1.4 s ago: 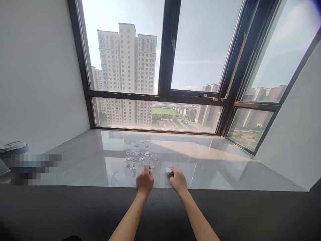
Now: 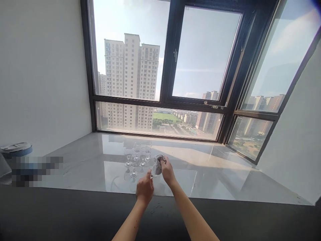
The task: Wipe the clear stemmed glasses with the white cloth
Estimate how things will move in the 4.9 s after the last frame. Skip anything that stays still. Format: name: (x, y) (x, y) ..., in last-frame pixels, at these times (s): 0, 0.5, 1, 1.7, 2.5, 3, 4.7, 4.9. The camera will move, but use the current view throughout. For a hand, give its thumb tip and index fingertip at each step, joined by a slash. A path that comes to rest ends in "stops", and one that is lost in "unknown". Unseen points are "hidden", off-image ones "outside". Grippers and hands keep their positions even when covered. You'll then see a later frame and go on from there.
white cloth: hidden (158, 164) (157, 166) (156, 166) (158, 170) (156, 170) (161, 175) (162, 176)
clear stemmed glass: (156, 167) (155, 167) (155, 169) (156, 170) (156, 172) (155, 171) (157, 175) (159, 176)
left hand: (150, 178)/(150, 169) (150, 178)/(150, 170) (150, 178)/(150, 170) (150, 179)/(151, 172) (151, 179)/(153, 173) (150, 179)/(150, 171) (155, 165)/(156, 167) (155, 165)/(157, 166)

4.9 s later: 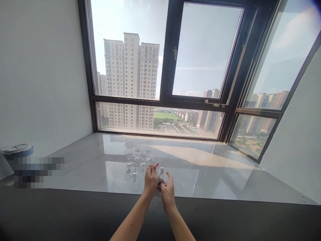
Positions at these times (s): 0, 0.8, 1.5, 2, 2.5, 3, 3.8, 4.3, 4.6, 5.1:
white cloth: (161, 177) (158, 171) (158, 179) (160, 175) (163, 178) (163, 178) (163, 178) (152, 180) (155, 175) (155, 176)
clear stemmed glass: (159, 176) (157, 170) (156, 175) (156, 175) (157, 176) (183, 156) (185, 158) stops
clear stemmed glass: (134, 167) (134, 167) (134, 167) (134, 167) (134, 167) (134, 167) (136, 166) (140, 168) stops
left hand: (156, 165)/(157, 166) (156, 167)/(158, 166) (156, 165)/(156, 164) (154, 173)/(154, 171) (153, 178)/(156, 174) (138, 170)/(131, 166) (138, 170)/(138, 169) (142, 173)/(142, 172) stops
right hand: (160, 178)/(166, 171) (158, 176)/(163, 167) (159, 177)/(163, 172) (162, 172)/(165, 167) (151, 176)/(157, 161) (180, 154)/(191, 150) (182, 157)/(192, 153) (155, 182)/(159, 169) (162, 179)/(161, 170) (162, 178)/(161, 170)

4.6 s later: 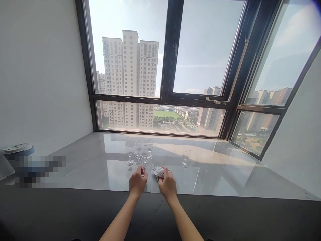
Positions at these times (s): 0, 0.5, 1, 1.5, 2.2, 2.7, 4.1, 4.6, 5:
white cloth: (159, 173) (159, 173) (159, 174) (159, 171) (161, 167) (164, 169) (171, 158) (181, 162) (175, 162)
clear stemmed glass: (143, 165) (144, 165) (144, 165) (144, 164) (145, 164) (146, 165) (151, 164) (153, 163) (154, 165)
left hand: (145, 172)/(145, 171) (145, 172)/(145, 172) (145, 172)/(144, 172) (145, 172)/(145, 173) (146, 172)/(145, 172) (146, 172)/(145, 173) (148, 172)/(149, 175) (148, 172)/(149, 171) (147, 173)/(150, 176)
right hand: (163, 176)/(162, 167) (164, 176)/(163, 168) (163, 176)/(163, 168) (163, 177)/(163, 169) (163, 176)/(164, 168) (161, 175)/(164, 170) (161, 163)/(161, 160) (162, 166)/(168, 158) (161, 161)/(162, 152)

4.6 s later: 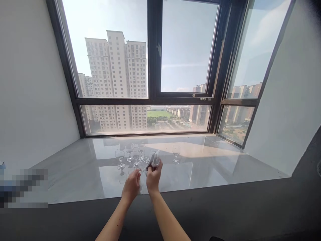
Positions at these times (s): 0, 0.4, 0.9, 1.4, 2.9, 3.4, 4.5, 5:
white cloth: (153, 161) (149, 162) (152, 162) (146, 164) (146, 165) (146, 165) (141, 175) (141, 175)
clear stemmed glass: (143, 165) (144, 166) (145, 166) (144, 167) (145, 167) (144, 167) (139, 173) (139, 173)
left hand: (139, 174)/(141, 173) (138, 175)/(141, 178) (138, 176)/(141, 178) (138, 175)/(141, 177) (138, 176)/(141, 177) (138, 176)/(141, 177) (135, 172)/(136, 171) (135, 173)/(135, 169)
right hand: (152, 166)/(158, 158) (151, 162)/(152, 153) (153, 160)/(160, 153) (150, 168)/(149, 155) (152, 161)/(152, 154) (148, 166)/(149, 157) (138, 179)/(139, 169) (138, 178)/(140, 169)

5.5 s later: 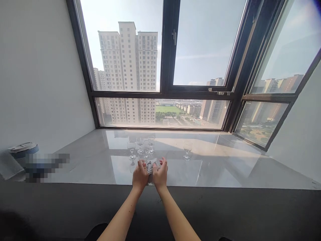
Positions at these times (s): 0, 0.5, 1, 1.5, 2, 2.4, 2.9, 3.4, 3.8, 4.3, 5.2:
white cloth: (151, 167) (154, 173) (155, 170) (155, 170) (153, 171) (154, 170) (154, 170) (152, 172) (154, 173) (154, 173) (165, 167)
clear stemmed glass: (151, 164) (158, 159) (196, 158) (196, 155) stops
clear stemmed glass: (146, 151) (146, 151) (146, 151) (146, 151) (146, 151) (146, 151) (146, 151) (146, 151) (147, 149) (146, 153) (152, 162)
left hand: (145, 165)/(144, 162) (152, 168)/(149, 160) (153, 168)/(150, 163) (153, 168)/(150, 164) (152, 169)/(151, 167) (152, 169)/(151, 170) (152, 169)/(152, 170) (149, 156)/(144, 152) (152, 147)/(143, 143) (150, 155)/(143, 151) (150, 167)/(149, 159)
right hand: (156, 164)/(162, 158) (156, 156)/(167, 145) (192, 157)/(207, 150) (194, 155)/(208, 148) (157, 172)/(158, 162) (157, 175)/(157, 165) (158, 174)/(158, 164) (164, 172)/(162, 163) (168, 172)/(166, 161) (168, 171)/(167, 162) (169, 168)/(174, 159)

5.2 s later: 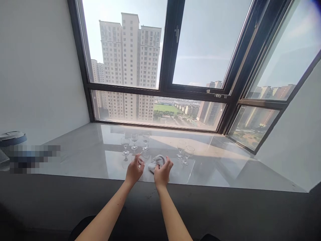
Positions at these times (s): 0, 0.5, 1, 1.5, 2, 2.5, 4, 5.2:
white cloth: (157, 163) (157, 159) (148, 156) (148, 155) (144, 153) (146, 152) (143, 154) (143, 154)
right hand: (161, 165)/(166, 156) (160, 161)/(165, 154) (152, 160)/(151, 149) (149, 157)/(150, 145) (147, 156)/(148, 141) (152, 152)/(153, 138) (144, 153)/(143, 143) (145, 152)/(145, 148)

